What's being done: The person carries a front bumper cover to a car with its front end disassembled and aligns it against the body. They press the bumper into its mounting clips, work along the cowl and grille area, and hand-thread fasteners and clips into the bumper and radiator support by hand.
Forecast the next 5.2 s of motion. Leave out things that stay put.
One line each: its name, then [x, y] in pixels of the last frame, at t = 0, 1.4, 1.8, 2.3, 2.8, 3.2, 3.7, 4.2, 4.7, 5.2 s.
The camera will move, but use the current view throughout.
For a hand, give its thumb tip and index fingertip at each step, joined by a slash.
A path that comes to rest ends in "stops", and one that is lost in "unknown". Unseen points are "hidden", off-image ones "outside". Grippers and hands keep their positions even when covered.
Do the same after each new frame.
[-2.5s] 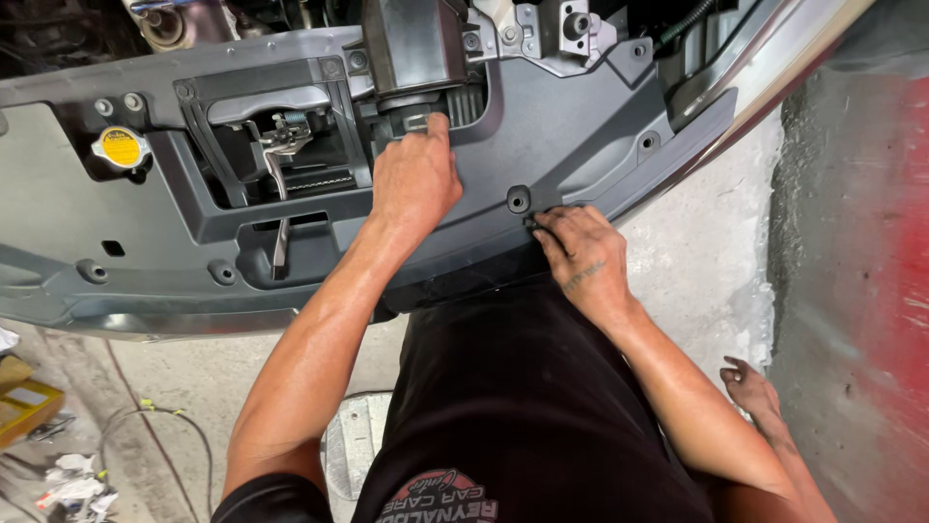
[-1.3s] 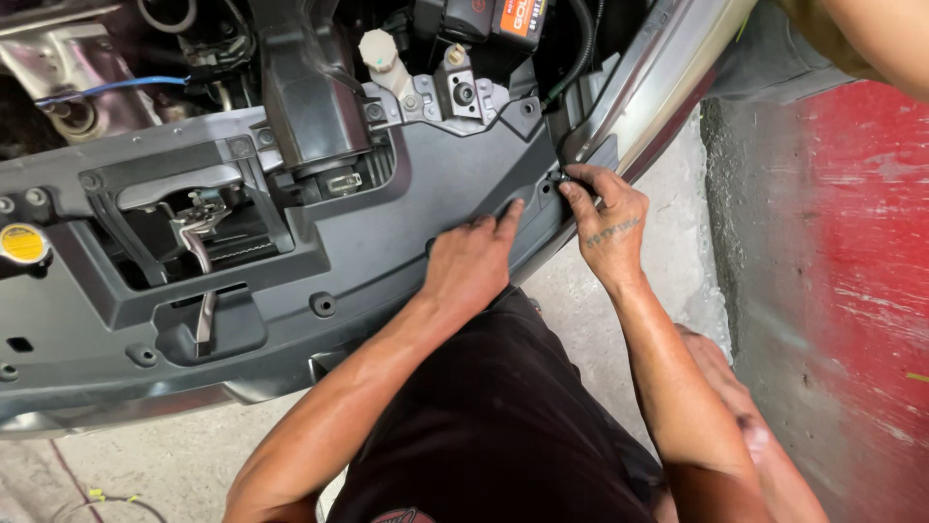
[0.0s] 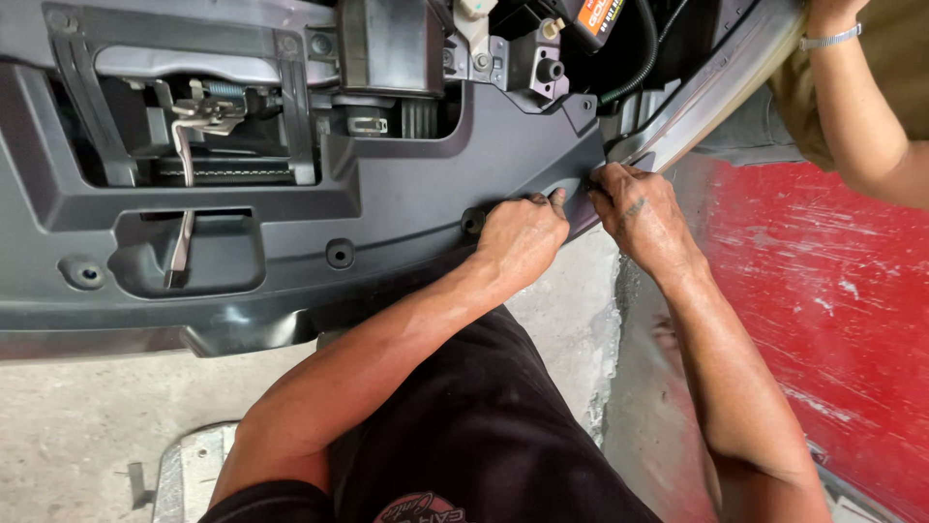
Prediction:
black plastic push clip: hidden [525, 218] [535, 216] [536, 233] [605, 144] [578, 98] [579, 100] hidden hidden hidden
handful of black plastic clips: hidden [493, 232] [485, 242] [488, 253] hidden hidden hidden hidden hidden hidden
left hand: [542, 218]/[551, 196] [512, 175]/[542, 188] [514, 199]/[520, 211] [514, 218]/[518, 223] [546, 154]/[541, 132] [508, 132]/[487, 124] [516, 130]/[500, 121] [517, 124]/[515, 121] [522, 123]/[522, 118] [517, 118]/[504, 115]
right hand: [595, 195]/[600, 180] [512, 226]/[527, 199] [533, 225]/[535, 204] [535, 244]/[536, 227] [601, 157]/[607, 142] [576, 108]/[572, 90] [581, 119]/[577, 100] [594, 108]/[593, 99] [601, 93]/[597, 77] [579, 96]/[589, 85]

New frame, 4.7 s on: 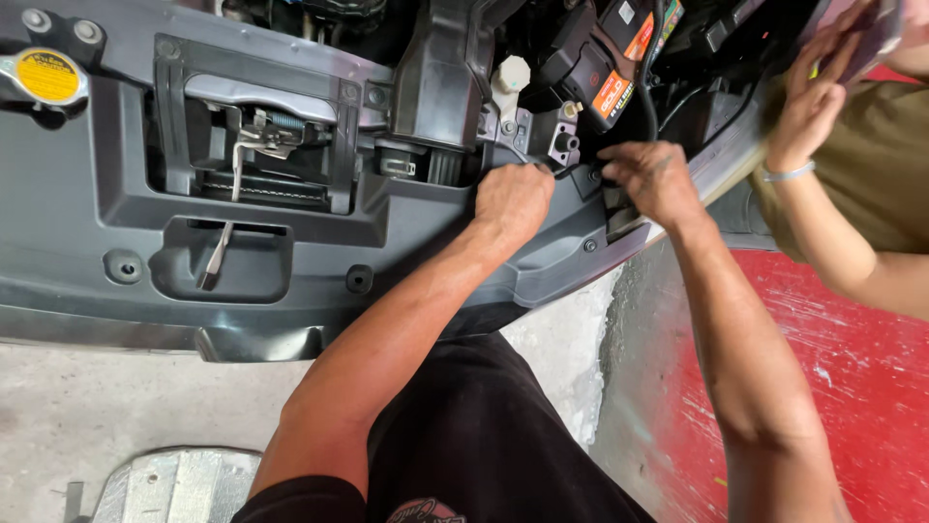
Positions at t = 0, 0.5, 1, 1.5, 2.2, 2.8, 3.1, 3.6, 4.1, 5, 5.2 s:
black plastic push clip: hidden hidden hidden [496, 234] [487, 270] [488, 261] [484, 258] [489, 261] [498, 256] [502, 262] [502, 263]
handful of black plastic clips: hidden hidden [480, 213] [455, 263] hidden hidden hidden hidden hidden hidden hidden
left hand: [534, 187]/[533, 183] [531, 182]/[518, 178] [472, 150]/[514, 189] [475, 222]/[491, 223] [471, 264]/[484, 268] [456, 235]/[450, 169] [451, 215]/[437, 176] [452, 195]/[453, 176] [466, 202]/[466, 174] [479, 202]/[476, 171] [476, 199]/[474, 174]
right hand: [605, 171]/[603, 157] [585, 171]/[595, 162] [551, 230]/[558, 205] [497, 252]/[506, 227] [493, 284]/[498, 264] [495, 272]/[498, 256] [489, 271]/[490, 254] [496, 264]/[497, 263] [501, 266]/[505, 262] [504, 267]/[503, 259] [508, 265]/[507, 245]

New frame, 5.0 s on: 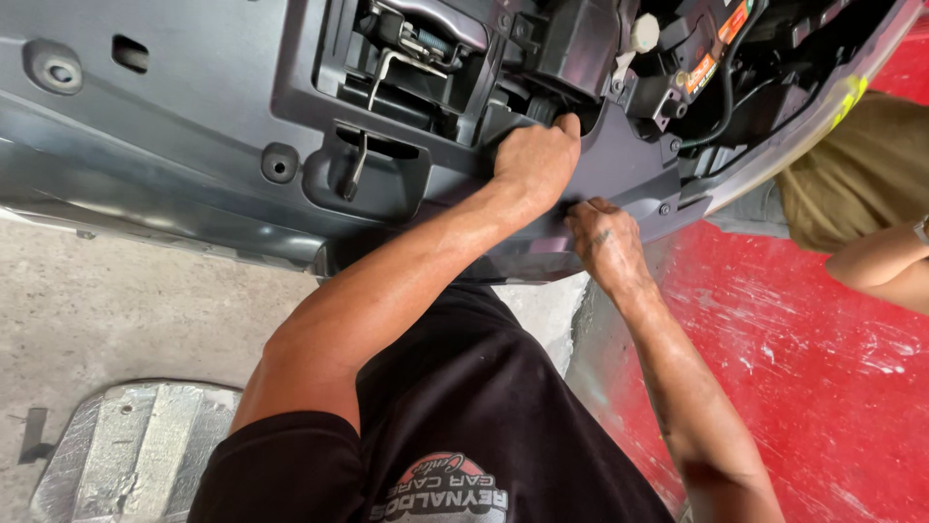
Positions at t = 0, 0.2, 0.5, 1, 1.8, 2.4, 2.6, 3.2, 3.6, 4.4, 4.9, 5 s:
black plastic push clip: hidden hidden hidden hidden [526, 214] [511, 222] [505, 226] [500, 247] [483, 258] [477, 209] stops
handful of black plastic clips: hidden hidden hidden [505, 166] [477, 233] [470, 251] hidden hidden hidden hidden hidden hidden
left hand: [551, 157]/[555, 125] [550, 154]/[553, 128] [537, 152]/[541, 131] [507, 96]/[542, 137] [492, 179]/[517, 195] [499, 218]/[510, 199] [492, 216]/[504, 202] [489, 238]/[489, 245] [478, 248]/[474, 256] [452, 186]/[430, 120] [454, 187]/[422, 142] [455, 186]/[426, 142]
right hand: [573, 222]/[572, 215] [580, 221]/[580, 202] [568, 215]/[578, 209] [582, 204]/[591, 188] [539, 228]/[545, 214] [509, 242]/[519, 210] [500, 246]/[513, 216] [501, 261]/[512, 242] [491, 267]/[498, 251] [489, 223]/[490, 202] [479, 223]/[476, 202] [480, 223]/[476, 202]

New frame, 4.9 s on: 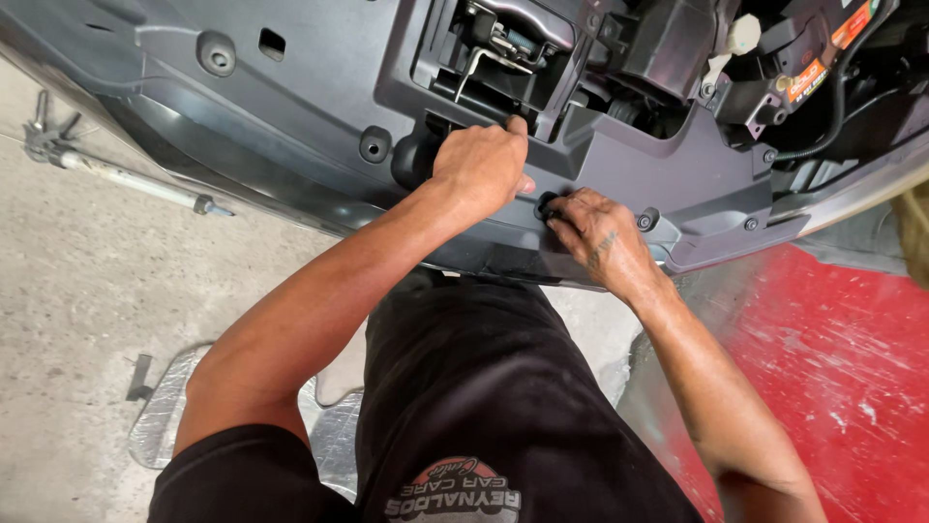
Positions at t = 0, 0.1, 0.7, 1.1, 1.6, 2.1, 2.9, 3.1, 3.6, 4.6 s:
left hand: [530, 187]/[504, 141] [532, 186]/[508, 142] [546, 187]/[524, 132] [548, 190]/[522, 144] [551, 190]/[527, 140] [546, 194]/[521, 140] [550, 195]/[527, 140] [552, 196]/[530, 141] [561, 198]/[541, 131] [540, 189]/[518, 141]
right hand: [552, 223]/[551, 202] [553, 223]/[551, 202] [555, 221]/[546, 202] [572, 223]/[564, 214] [573, 218]/[570, 208] [565, 224]/[566, 207] [565, 225]/[562, 217] [564, 227]/[565, 215] [565, 223]/[573, 214] [554, 212]/[576, 211]

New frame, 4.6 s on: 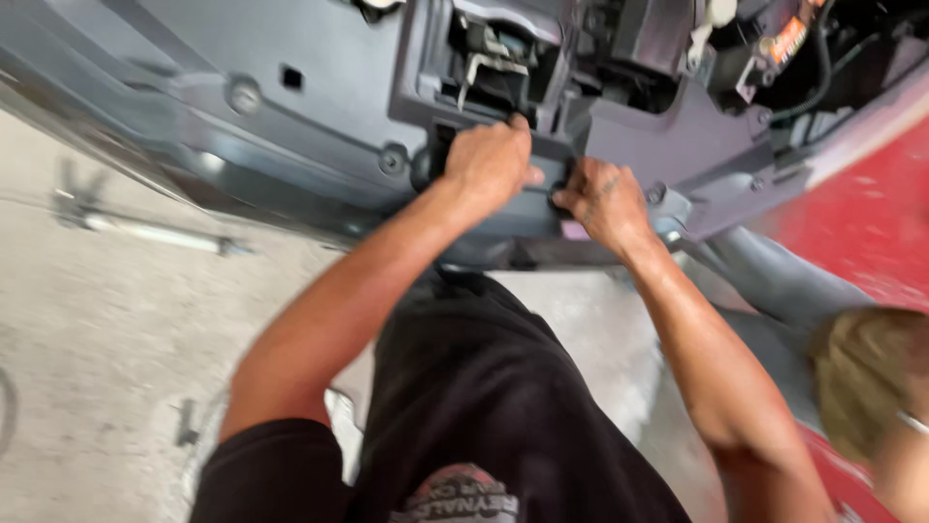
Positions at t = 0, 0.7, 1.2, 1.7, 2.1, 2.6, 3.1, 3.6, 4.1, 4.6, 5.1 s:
black plastic push clip: hidden hidden [371, 182] hidden hidden hidden hidden [334, 63] outside outside outside
handful of black plastic clips: hidden [442, 207] hidden hidden hidden hidden [295, 72] hidden hidden hidden hidden
left hand: [541, 178]/[513, 135] [398, 161]/[454, 151] [363, 129]/[398, 135] [308, 12]/outside [297, 25]/outside [296, 30]/outside [345, 63]/[353, 54] [312, 60]/[341, 72] [304, 6]/outside [302, 12]/outside [289, 16]/outside
right hand: [558, 199]/[579, 195] [486, 246]/[486, 217] [378, 202]/[378, 174] [425, 84]/[435, 41] [427, 53]/[421, 21] [455, 51]/[453, 22] [356, 67]/[354, 31] [343, 81]/[356, 57] outside outside outside

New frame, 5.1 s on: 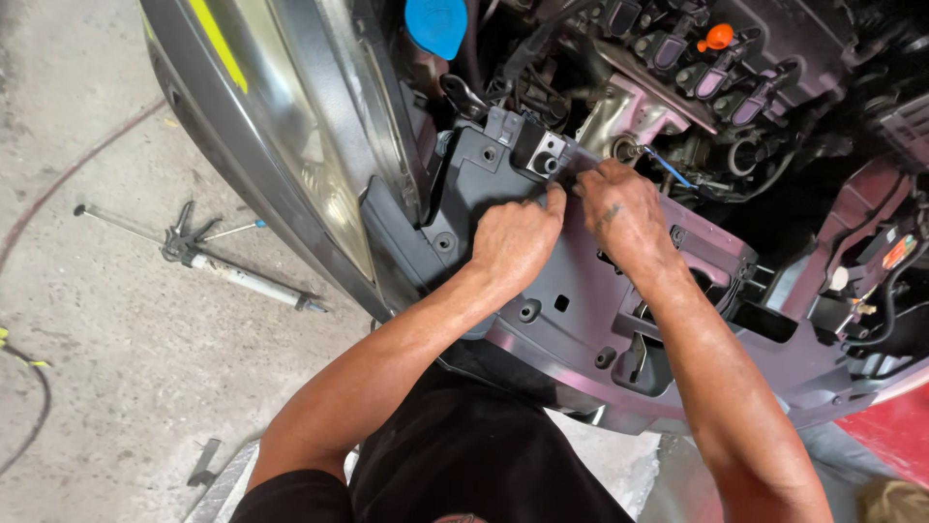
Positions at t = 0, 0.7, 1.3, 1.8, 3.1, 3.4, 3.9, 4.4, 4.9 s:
black plastic push clip: hidden hidden hidden hidden [525, 330] [534, 306] [483, 154] [487, 155] hidden
handful of black plastic clips: hidden hidden hidden [525, 233] [484, 316] [491, 297] hidden hidden hidden
left hand: [536, 225]/[547, 181] [541, 224]/[551, 183] [555, 218]/[546, 200] [487, 191]/[557, 190] [511, 324]/[514, 318] [522, 301]/[524, 293] [436, 217]/[439, 189] [438, 231]/[442, 200] [447, 229]/[453, 220]
right hand: [585, 189]/[586, 183] [587, 193]/[584, 186] [586, 184]/[599, 183] [559, 263]/[560, 242] [541, 347]/[549, 330] [544, 317]/[547, 298] [495, 171]/[496, 150] [498, 173]/[491, 149] [497, 172]/[501, 168]

